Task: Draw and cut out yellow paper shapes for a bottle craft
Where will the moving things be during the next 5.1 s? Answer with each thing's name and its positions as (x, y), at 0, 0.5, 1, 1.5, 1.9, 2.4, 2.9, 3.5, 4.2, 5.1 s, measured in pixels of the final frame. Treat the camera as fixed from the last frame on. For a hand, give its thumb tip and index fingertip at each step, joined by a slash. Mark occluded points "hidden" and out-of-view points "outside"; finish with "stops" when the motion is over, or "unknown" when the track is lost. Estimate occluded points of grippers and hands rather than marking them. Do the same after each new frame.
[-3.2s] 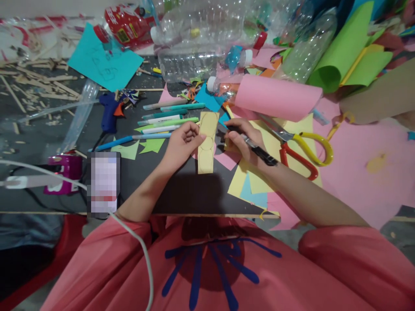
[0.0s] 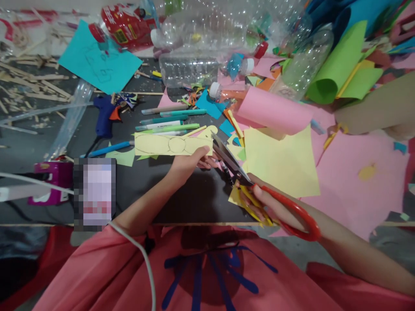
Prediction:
yellow paper strip with drawn outline: (174, 145) (174, 149) (174, 148) (173, 146) (177, 138) (184, 134) (190, 134) (191, 133) (193, 136) (201, 135)
scissors with red and yellow handles: (250, 185) (243, 181) (242, 181) (245, 183) (248, 186) (251, 187) (257, 187) (252, 184) stops
right hand: (252, 188)/(242, 198) (241, 180)/(229, 190) (239, 181)/(229, 190) unknown

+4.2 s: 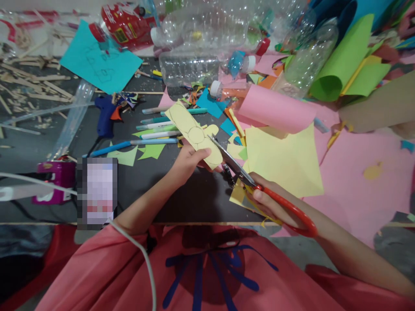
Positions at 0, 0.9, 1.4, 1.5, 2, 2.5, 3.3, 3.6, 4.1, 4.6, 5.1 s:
yellow paper strip with drawn outline: (194, 135) (201, 134) (203, 135) (203, 136) (204, 136) (203, 136) (206, 140) (205, 140) (206, 142) stops
left hand: (215, 151)/(216, 160) (217, 150)/(212, 163) (219, 152)/(213, 164) (218, 153)/(212, 164) (218, 152)/(212, 164) (215, 152)/(211, 165) (207, 142)/(205, 153) (207, 141)/(206, 152) (211, 146)/(204, 159) (211, 146)/(207, 157) (219, 150)/(208, 165)
right hand: (250, 188)/(244, 193) (254, 190)/(243, 201) (253, 188)/(240, 199) (254, 189)/(242, 200) (252, 188)/(238, 196) (251, 190)/(241, 197) (254, 193)/(245, 197) (260, 194)/(243, 200) (257, 187)/(230, 191) (255, 185)/(230, 191) (258, 185)/(228, 187)

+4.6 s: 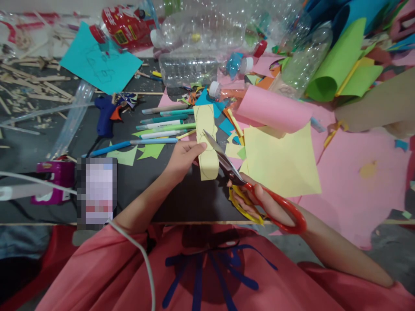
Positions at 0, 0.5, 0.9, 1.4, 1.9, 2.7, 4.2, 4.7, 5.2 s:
yellow paper strip with drawn outline: (207, 143) (207, 144) (209, 144) (210, 145) (208, 145) (209, 156) (216, 155) (221, 154) (219, 151)
scissors with red and yellow handles: (244, 183) (244, 182) (244, 181) (245, 182) (248, 184) (246, 187) (245, 184) (247, 186) (247, 175)
left hand: (210, 146)/(206, 157) (218, 149)/(207, 164) (224, 151)/(214, 170) (224, 154)/(217, 170) (220, 151)/(210, 167) (221, 153)/(216, 168) (218, 148)/(208, 161) (225, 151)/(218, 168) (220, 149)/(213, 162)
right hand: (253, 183)/(228, 190) (256, 183)/(227, 186) (257, 183)/(227, 185) (253, 185)/(229, 188) (253, 188)/(235, 192) (256, 192)/(232, 196) (259, 183)/(236, 195) (256, 183)/(228, 192) (253, 170)/(242, 195)

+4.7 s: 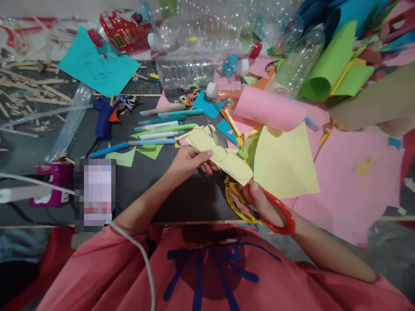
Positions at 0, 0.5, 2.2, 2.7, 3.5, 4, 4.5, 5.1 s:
yellow paper strip with drawn outline: (219, 154) (217, 151) (211, 157) (208, 163) (210, 170) (204, 171) (196, 165) (196, 155)
scissors with red and yellow handles: (244, 185) (244, 174) (239, 178) (240, 180) (240, 180) (242, 180) (249, 178) (259, 156)
left hand: (222, 151)/(216, 168) (218, 149)/(211, 162) (208, 146)/(206, 154) (207, 142)/(204, 153) (211, 150)/(210, 160) (210, 148)/(207, 162) (209, 146)/(209, 158) (208, 139)/(207, 147)
right hand: (253, 182)/(226, 192) (250, 169)/(240, 194) (247, 177)/(234, 190) (247, 181)/(237, 196) (247, 183)/(228, 188) (247, 183)/(228, 187) (253, 184)/(236, 186) (262, 164)/(257, 154)

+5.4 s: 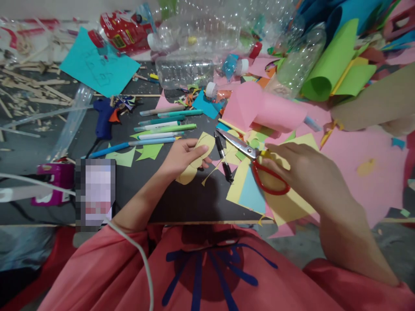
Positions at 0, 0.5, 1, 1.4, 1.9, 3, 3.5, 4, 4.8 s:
yellow paper strip with drawn outline: (196, 158) (205, 159) (190, 142) (176, 137) (174, 140) (175, 143) (177, 144) (178, 141) (182, 132)
scissors with red and yellow handles: (257, 156) (258, 157) (258, 157) (258, 157) (258, 157) (244, 184) (241, 181) (243, 182) (246, 183)
left hand: (216, 149)/(207, 155) (211, 138)/(208, 154) (216, 148)/(206, 157) (203, 144)/(200, 152) (204, 145)/(204, 156) (209, 148)/(205, 164) (211, 149)/(206, 163) (210, 149)/(206, 163) (208, 149)/(206, 155)
right hand: (261, 159)/(259, 152) (219, 150)/(228, 151) (211, 153)/(219, 154) (259, 152)/(257, 141) (264, 171)/(257, 153) (251, 194)/(233, 194) (249, 187)/(229, 190) (250, 189)/(234, 193) (251, 192)/(231, 189)

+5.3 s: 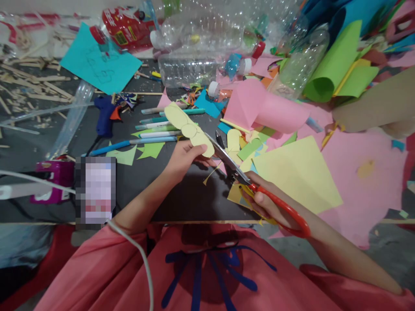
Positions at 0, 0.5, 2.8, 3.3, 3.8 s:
yellow paper strip with drawn outline: (189, 130) (190, 131) (201, 133) (205, 139) (206, 140)
scissors with red and yellow handles: (250, 183) (251, 184) (252, 183) (244, 180) (240, 179)
left hand: (210, 147)/(208, 155) (213, 145)/(210, 159) (206, 138)/(200, 152) (214, 141)/(205, 157) (216, 142)/(206, 160)
right hand: (255, 195)/(234, 189) (262, 196)/(239, 191) (260, 191)/(246, 194) (259, 187)/(240, 199) (256, 179)/(232, 194)

